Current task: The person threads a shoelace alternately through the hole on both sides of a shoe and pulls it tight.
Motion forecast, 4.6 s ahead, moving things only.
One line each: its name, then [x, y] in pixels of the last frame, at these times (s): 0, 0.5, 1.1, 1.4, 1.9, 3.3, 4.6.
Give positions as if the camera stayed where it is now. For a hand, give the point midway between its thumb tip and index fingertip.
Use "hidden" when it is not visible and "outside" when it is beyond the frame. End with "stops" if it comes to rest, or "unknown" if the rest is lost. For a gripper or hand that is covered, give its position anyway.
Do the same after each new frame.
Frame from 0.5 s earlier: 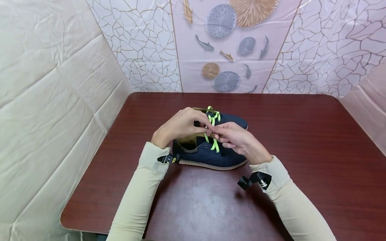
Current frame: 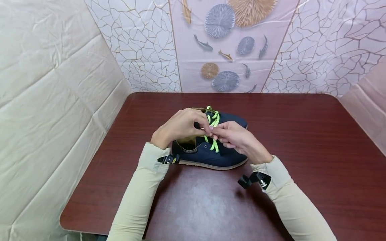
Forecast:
neon green shoelace: [213, 139] [212, 137] [212, 133] [211, 134] [210, 137] [211, 138] [198, 153]
left hand: [213, 134] [209, 135] [208, 145] [208, 146] [209, 146] [209, 154] [169, 177]
right hand: [214, 132] [212, 130] [214, 140] [213, 142] [212, 145] stops

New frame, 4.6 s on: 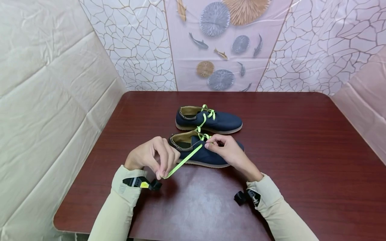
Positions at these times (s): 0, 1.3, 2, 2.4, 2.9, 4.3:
neon green shoelace: [194, 151] [199, 147] [199, 146] [200, 147] [201, 150] [203, 146]
left hand: [165, 175] [196, 148] [200, 153] [199, 156] [196, 163] [202, 136]
right hand: [209, 145] [217, 144] [216, 150] [215, 145] stops

